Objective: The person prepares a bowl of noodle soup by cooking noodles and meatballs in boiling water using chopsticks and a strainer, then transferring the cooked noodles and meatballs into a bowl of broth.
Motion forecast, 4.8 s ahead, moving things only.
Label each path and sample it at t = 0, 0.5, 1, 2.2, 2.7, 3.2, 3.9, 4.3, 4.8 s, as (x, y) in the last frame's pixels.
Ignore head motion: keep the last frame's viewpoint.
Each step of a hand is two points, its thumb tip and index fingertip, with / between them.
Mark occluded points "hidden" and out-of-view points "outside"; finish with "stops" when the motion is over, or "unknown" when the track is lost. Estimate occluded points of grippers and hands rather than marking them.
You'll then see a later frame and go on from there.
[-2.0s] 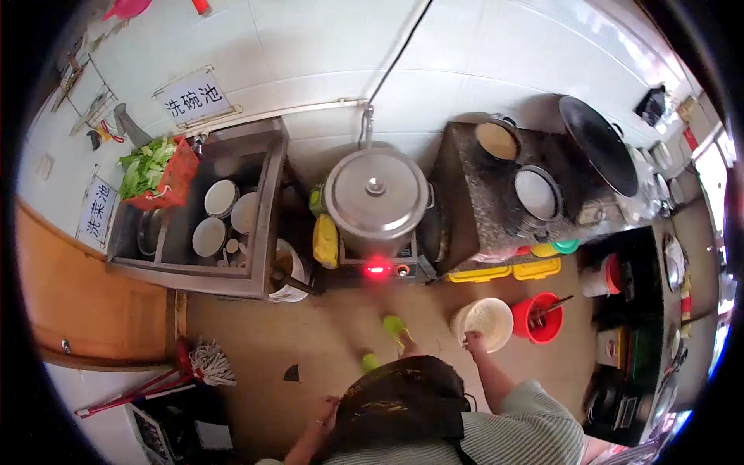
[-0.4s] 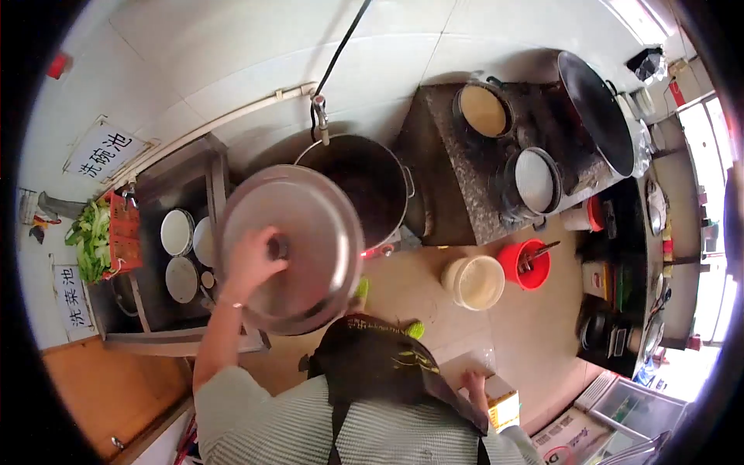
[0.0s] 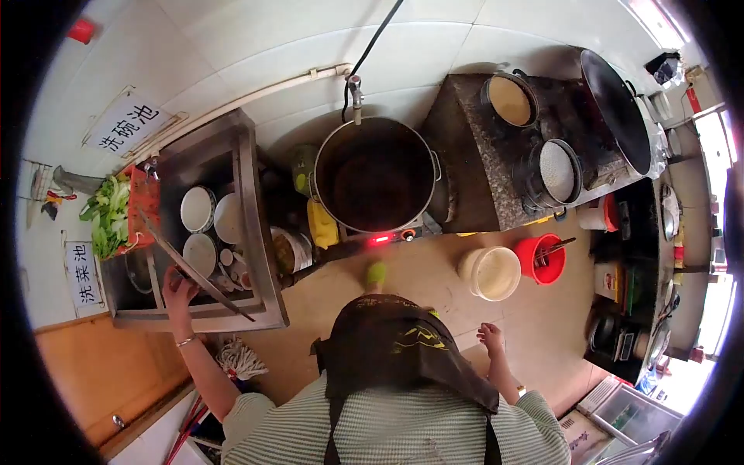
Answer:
flat steel stockpot lid: (195, 270) (284, 219) (350, 208) (251, 299) hidden hidden hidden hidden hidden
left hand: (187, 278)/(176, 262) (273, 229)/(269, 202) (352, 214)/(354, 195) (254, 311)/(236, 294) unknown
right hand: (482, 325)/(480, 325) (479, 341)/(478, 340) (475, 350)/(471, 350) (405, 150)/(407, 146) unknown

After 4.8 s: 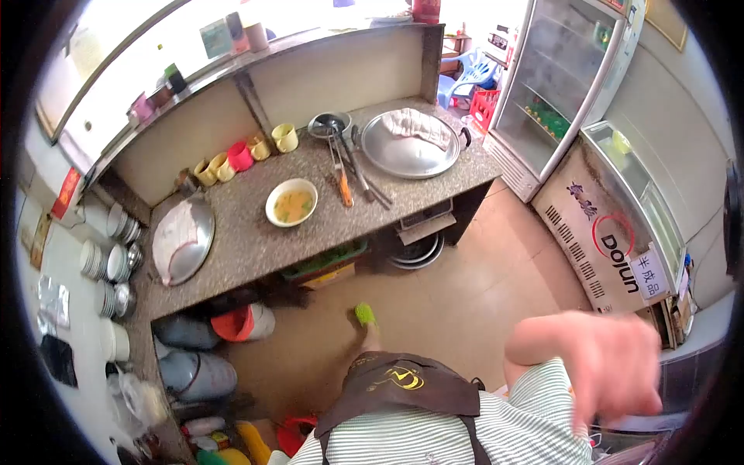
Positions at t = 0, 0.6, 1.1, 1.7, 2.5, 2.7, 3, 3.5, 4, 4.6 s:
long dark chopsticks: (377, 189) (372, 186) (407, 190) (481, 184) (457, 132) (442, 145) (445, 124) (428, 144) (436, 127) (435, 134)
domed steel pot lid: (409, 143) (409, 143) (409, 143) (412, 137) (279, 162) (262, 182) (255, 194) (254, 199) (257, 194) (263, 194)
white quilted cloth with pink trim: (417, 127) (417, 127) (417, 127) (419, 118) (276, 133) (258, 153) (248, 165) (247, 171) (250, 168) (257, 167)
left hand: (319, 414)/(320, 418) (320, 214)/(319, 218) (389, 131)/(387, 127) (420, 111)/(417, 102) (273, 126)/(264, 119) (255, 147)/(245, 141) (244, 160)/(233, 156) (243, 166)/(231, 161) (245, 164)/(236, 155) (254, 161)/(245, 154)
right hand: (631, 393)/(607, 399) (383, 200)/(388, 195) (441, 208)/(438, 213) (532, 192)/(531, 193) (463, 131)/(463, 133) (456, 141)/(452, 146) (458, 124)/(456, 126) (434, 143)/(431, 147) (437, 130)/(436, 130) (453, 136)/(449, 138)

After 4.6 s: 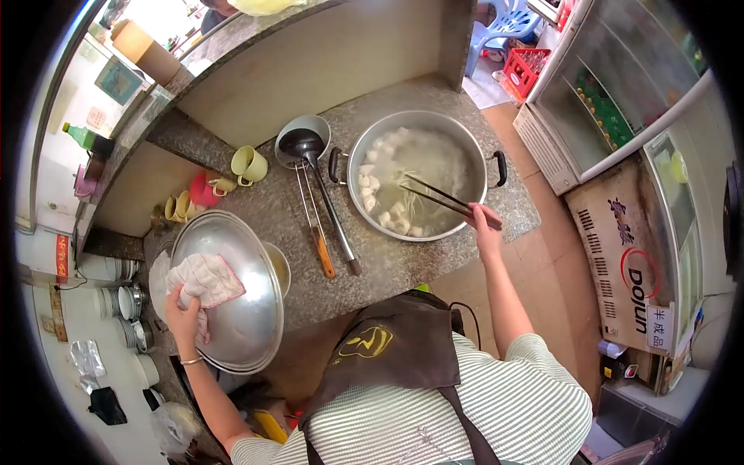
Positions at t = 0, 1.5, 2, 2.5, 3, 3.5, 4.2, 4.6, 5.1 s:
long dark chopsticks: (451, 202) (494, 200) (485, 219) (565, 279) (487, 286) (383, 264) hidden hidden hidden
domed steel pot lid: (226, 292) (263, 262) (341, 208) (420, 175) (418, 175) (418, 175) hidden hidden hidden
white quilted cloth with pink trim: (205, 281) (246, 247) (342, 183) (436, 157) (428, 157) (428, 157) hidden hidden hidden
left hand: (195, 300)/(183, 287) (232, 266)/(220, 247) (334, 193)/(327, 171) (440, 163)/(437, 144) (427, 173)/(414, 146) (339, 384)/(342, 386) outside outside outside
right hand: (478, 208)/(472, 206) (516, 213)/(511, 209) (486, 223)/(485, 217) (595, 303)/(588, 299) (542, 300)/(533, 300) (409, 273)/(395, 276) outside outside outside

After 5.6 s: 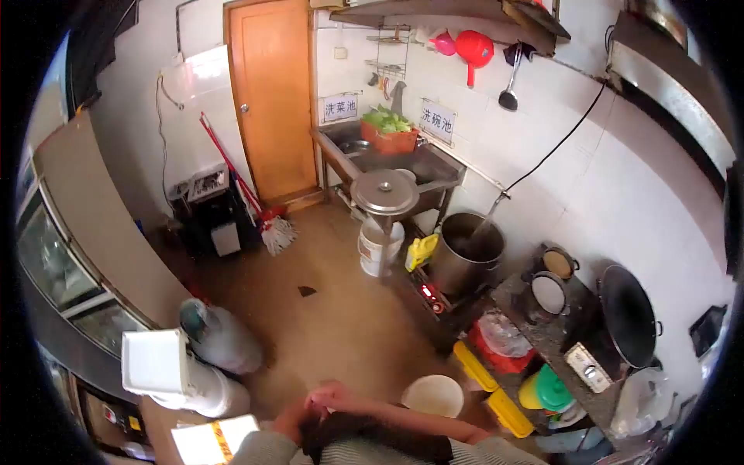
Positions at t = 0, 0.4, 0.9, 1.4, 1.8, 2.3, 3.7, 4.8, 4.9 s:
left hand: (334, 394)/(338, 397) (308, 338)/(312, 341) (339, 263)/(340, 267) (397, 271)/(395, 272) (389, 243)/(388, 246) (414, 210)/(414, 213) (396, 187)/(401, 183) (388, 186)/(395, 179) (389, 183)/(396, 177)
right hand: (314, 398)/(308, 411) (288, 318)/(293, 339) (346, 211)/(346, 231) (429, 249)/(428, 251) (381, 364)/(381, 367) (382, 309)/(381, 311) (388, 279)/(387, 286) (388, 214)/(411, 211) (388, 214)/(410, 212)

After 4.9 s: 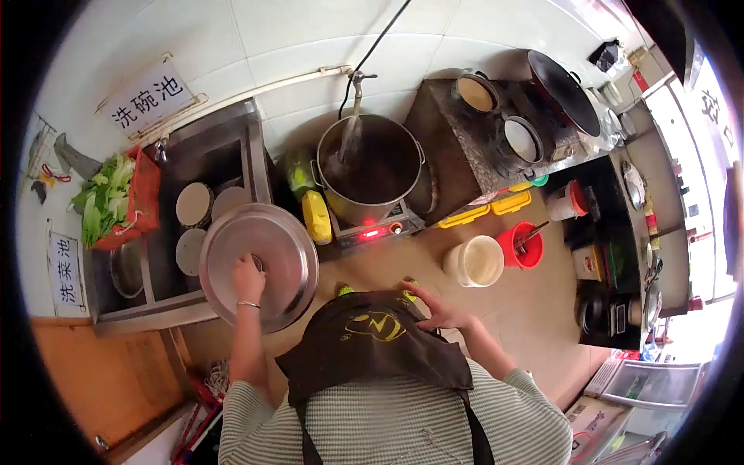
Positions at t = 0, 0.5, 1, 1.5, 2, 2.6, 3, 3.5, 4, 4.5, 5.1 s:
flat steel stockpot lid: (258, 267) (254, 269) (253, 270) (253, 270) (253, 270) (252, 270) (256, 270) (265, 270) (269, 270) stops
right hand: (416, 328)/(407, 283) (415, 328)/(401, 287) (421, 330)/(405, 295) (424, 337)/(406, 298) (426, 333)/(406, 299) (427, 336)/(407, 300) (424, 337)/(408, 298) (428, 338)/(411, 299) (424, 337)/(410, 300) (412, 321)/(417, 284) (418, 312)/(409, 289)

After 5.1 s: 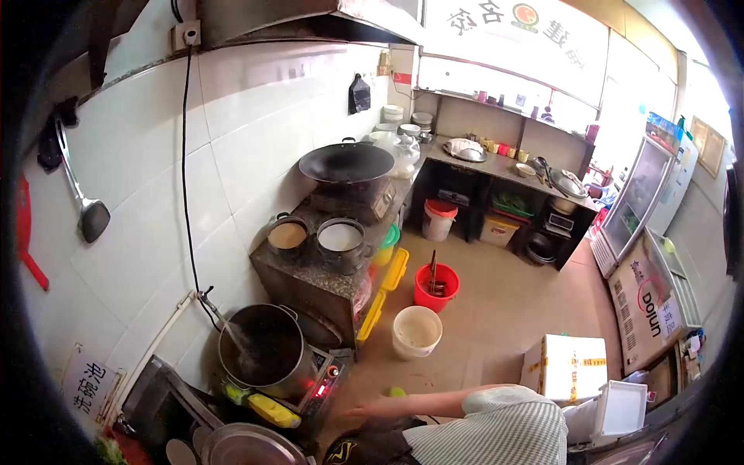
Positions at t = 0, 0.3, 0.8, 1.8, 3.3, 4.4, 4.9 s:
flat steel stockpot lid: outside outside outside outside (238, 459) (246, 464) (242, 464)
right hand: (367, 418)/(344, 411) (372, 419)/(353, 414) (370, 430)/(355, 423) (394, 419)/(358, 413) (203, 295)/(206, 286) (208, 309)/(208, 296) (210, 297)/(205, 284)

